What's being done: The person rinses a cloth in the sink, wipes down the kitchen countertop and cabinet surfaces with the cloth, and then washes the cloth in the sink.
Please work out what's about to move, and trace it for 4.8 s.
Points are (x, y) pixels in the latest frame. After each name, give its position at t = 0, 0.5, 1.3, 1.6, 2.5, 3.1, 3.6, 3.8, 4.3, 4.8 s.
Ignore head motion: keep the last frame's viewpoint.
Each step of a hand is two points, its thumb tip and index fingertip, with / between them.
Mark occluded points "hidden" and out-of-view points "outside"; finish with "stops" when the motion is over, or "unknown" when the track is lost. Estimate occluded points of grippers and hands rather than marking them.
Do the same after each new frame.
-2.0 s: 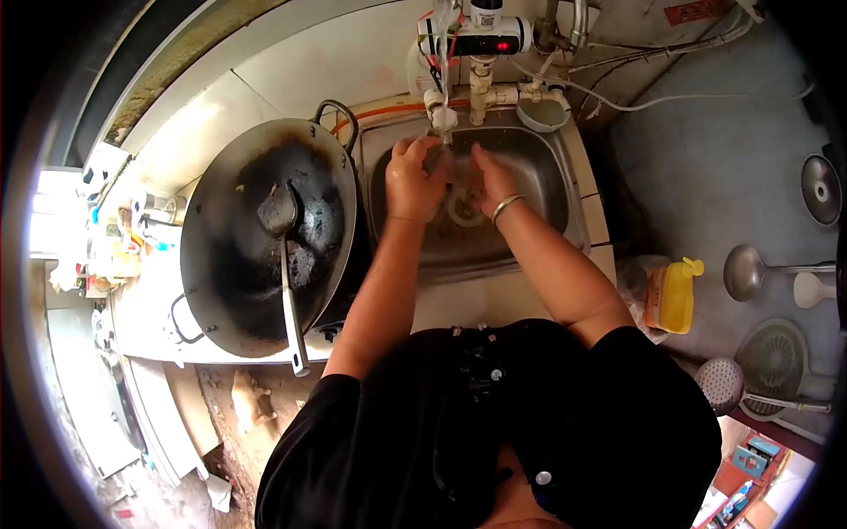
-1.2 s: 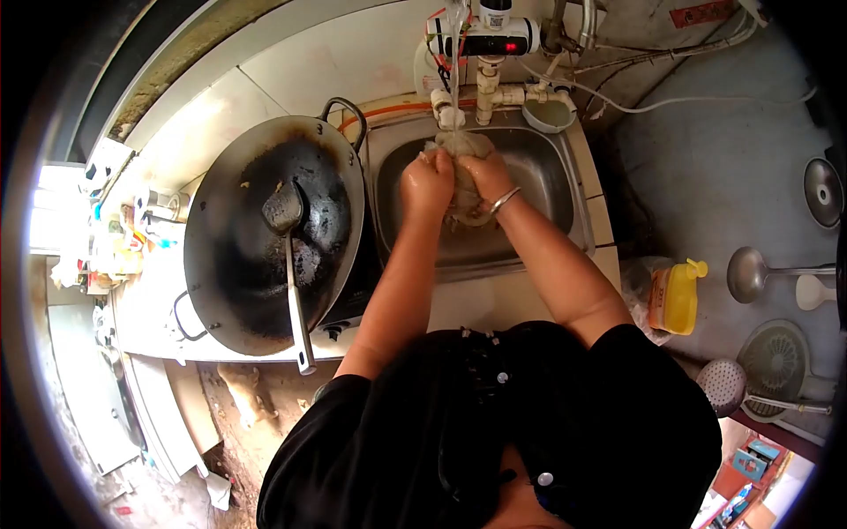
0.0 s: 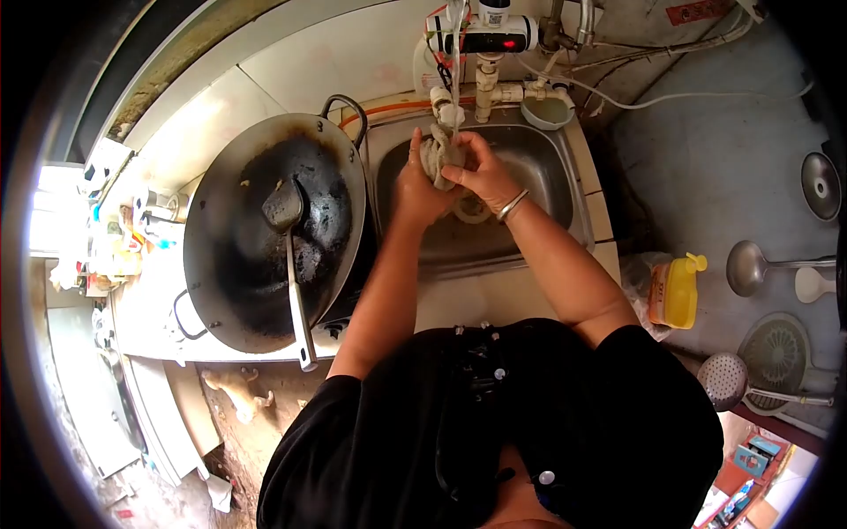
beige dishcloth: (439, 157) (460, 167) (462, 169) (457, 170) (449, 161) (446, 160) (449, 170) (449, 173) stops
left hand: (462, 187)/(410, 128) (480, 199)/(437, 141) (487, 200)/(474, 181) (489, 194)/(468, 180) (457, 187)/(431, 164) (458, 186)/(430, 163) (456, 198)/(433, 170) (456, 200)/(432, 171) (462, 213)/(439, 180) (437, 212)/(412, 188)
right hand: (443, 171)/(447, 141) (460, 139)/(472, 126) (446, 148)/(451, 130) (445, 142)/(452, 125) (459, 15)/(474, 12) (487, 26)/(484, 12) (453, 24)/(455, 22) (462, 41)/(457, 36) (340, 144)/(340, 130) (322, 349)/(326, 339)

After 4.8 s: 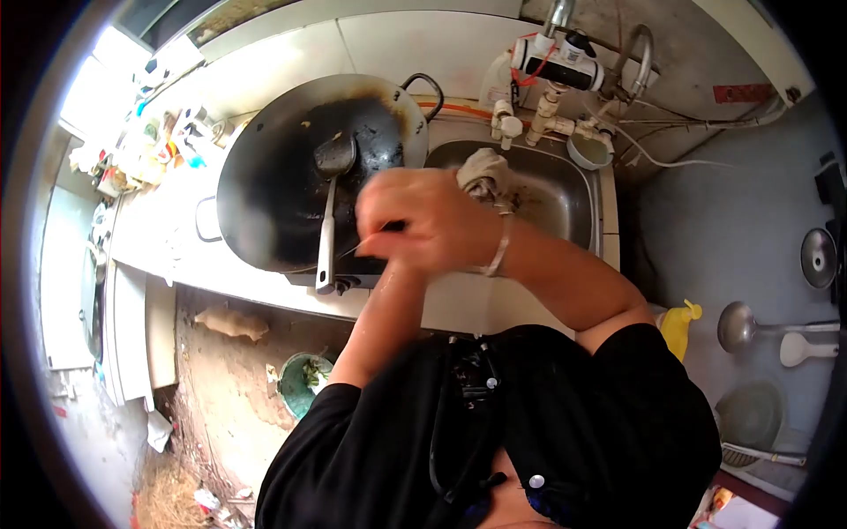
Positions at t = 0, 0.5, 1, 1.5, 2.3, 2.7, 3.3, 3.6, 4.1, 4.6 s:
beige dishcloth: (484, 176) (519, 162) (521, 169) (513, 179) (528, 123) (516, 123) (507, 132) stops
left hand: (475, 201)/(458, 175) (532, 195)/(501, 158) (527, 199)/(513, 165) (516, 201)/(508, 176) (512, 136)/(511, 97) (512, 179)/(507, 138) (481, 225)/(481, 198) (436, 275)/(436, 265) (377, 375)/(376, 364) (327, 483)/(321, 476)
right hand: (371, 247)/(380, 237) (516, 197)/(490, 192) (529, 176)/(505, 168) (511, 184)/(495, 180) (531, 124)/(531, 115) (535, 125)/(528, 131) (541, 136)/(517, 151) (510, 210)/(505, 212) (511, 251)/(512, 249) (415, 350)/(416, 347)

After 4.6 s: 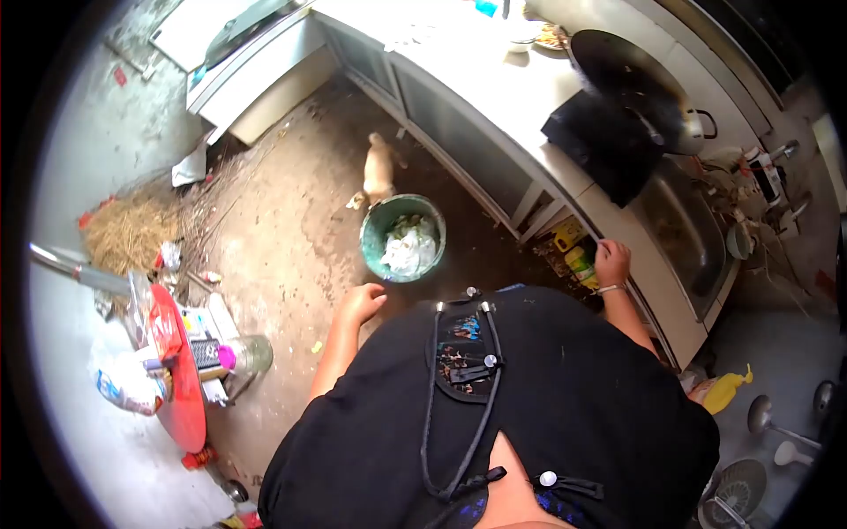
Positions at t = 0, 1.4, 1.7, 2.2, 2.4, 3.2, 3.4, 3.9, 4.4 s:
right hand: (602, 244)/(602, 244) (421, 246)/(426, 249) (361, 245)/(369, 243) (384, 227)/(394, 225) (354, 181)/(358, 181) (342, 125)/(345, 129) (335, 120)/(337, 124) (373, 52)/(385, 49) (408, 31)/(409, 33)

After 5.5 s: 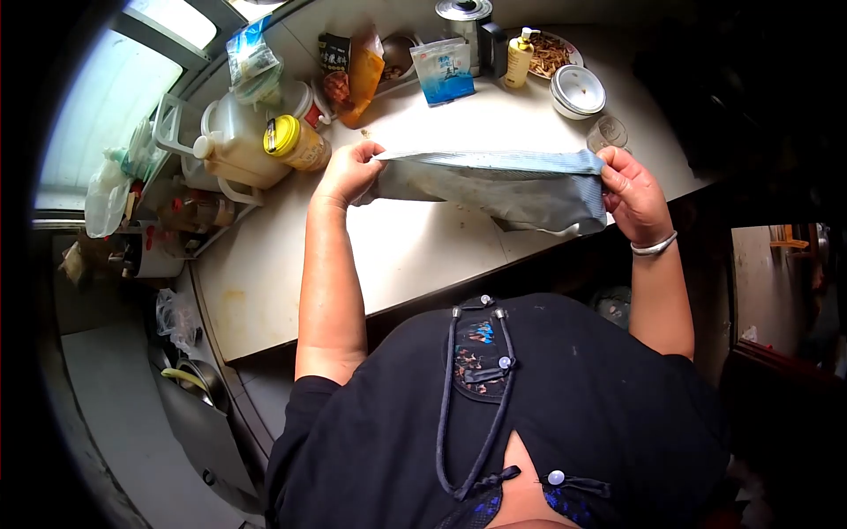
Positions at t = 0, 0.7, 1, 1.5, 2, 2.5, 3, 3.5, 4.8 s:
blue-grey wiping cloth: (496, 188) (500, 177) (484, 172) (442, 170) (401, 160) (381, 163) (363, 204) (387, 222) (368, 274)
left hand: (381, 162)/(387, 161) (459, 196)/(461, 172) (498, 252)/(510, 218) (452, 237)/(451, 205) (416, 211)/(404, 181) unknown
right hand: (605, 164)/(596, 164) (581, 193)/(583, 189) (529, 191)/(536, 162) (433, 172)/(437, 139) (379, 139)/(378, 115) (363, 141)/(348, 133) (361, 203)/(345, 205) (395, 209)/(371, 203) (367, 273)/(352, 269)

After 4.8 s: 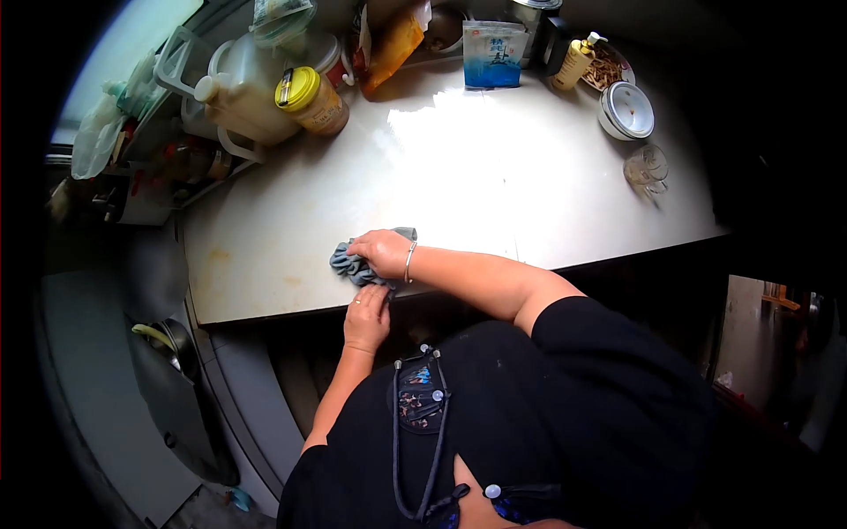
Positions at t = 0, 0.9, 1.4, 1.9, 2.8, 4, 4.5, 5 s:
blue-grey wiping cloth: (367, 259) (493, 257) (361, 278) (301, 302) (342, 264) (297, 266) (396, 225) (271, 277)
left hand: (384, 302)/(386, 289) (441, 304)/(456, 295) (344, 319)/(348, 314) (289, 323)/(290, 317) (333, 290)/(334, 275) (326, 310)/(321, 293) (323, 337)/(319, 318) (294, 361)/(285, 341)
right hand: (366, 258)/(350, 251) (494, 257)/(508, 230) (355, 296)/(358, 265) (301, 282)/(299, 280) (356, 307)/(330, 263) (311, 275)/(302, 262) (400, 236)/(408, 220) (284, 296)/(279, 277)

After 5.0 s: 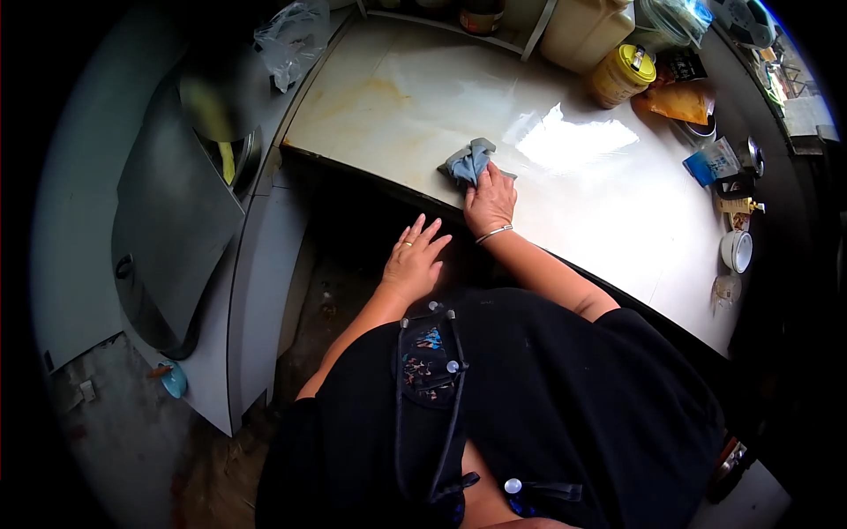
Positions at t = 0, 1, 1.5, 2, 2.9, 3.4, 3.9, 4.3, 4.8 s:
blue-grey wiping cloth: (471, 163) (415, 144) (438, 116) (373, 81) (301, 160) (321, 154) (373, 121) (376, 112) (298, 144)
left hand: (439, 264)/(450, 238) (363, 234)/(360, 203) (399, 214)/(403, 176) (355, 197)/(350, 171) (351, 228)/(346, 205) (347, 241)/(340, 219) (355, 249)/(350, 231) (357, 251)/(350, 230) (355, 263)/(349, 245)
right hand: (471, 190)/(482, 170) (442, 104)/(433, 110) (432, 88)/(465, 68) (351, 55)/(359, 34) (283, 166)/(279, 164) (301, 130)/(299, 138) (373, 94)/(366, 80) (375, 106)/(373, 80) (298, 129)/(298, 122)

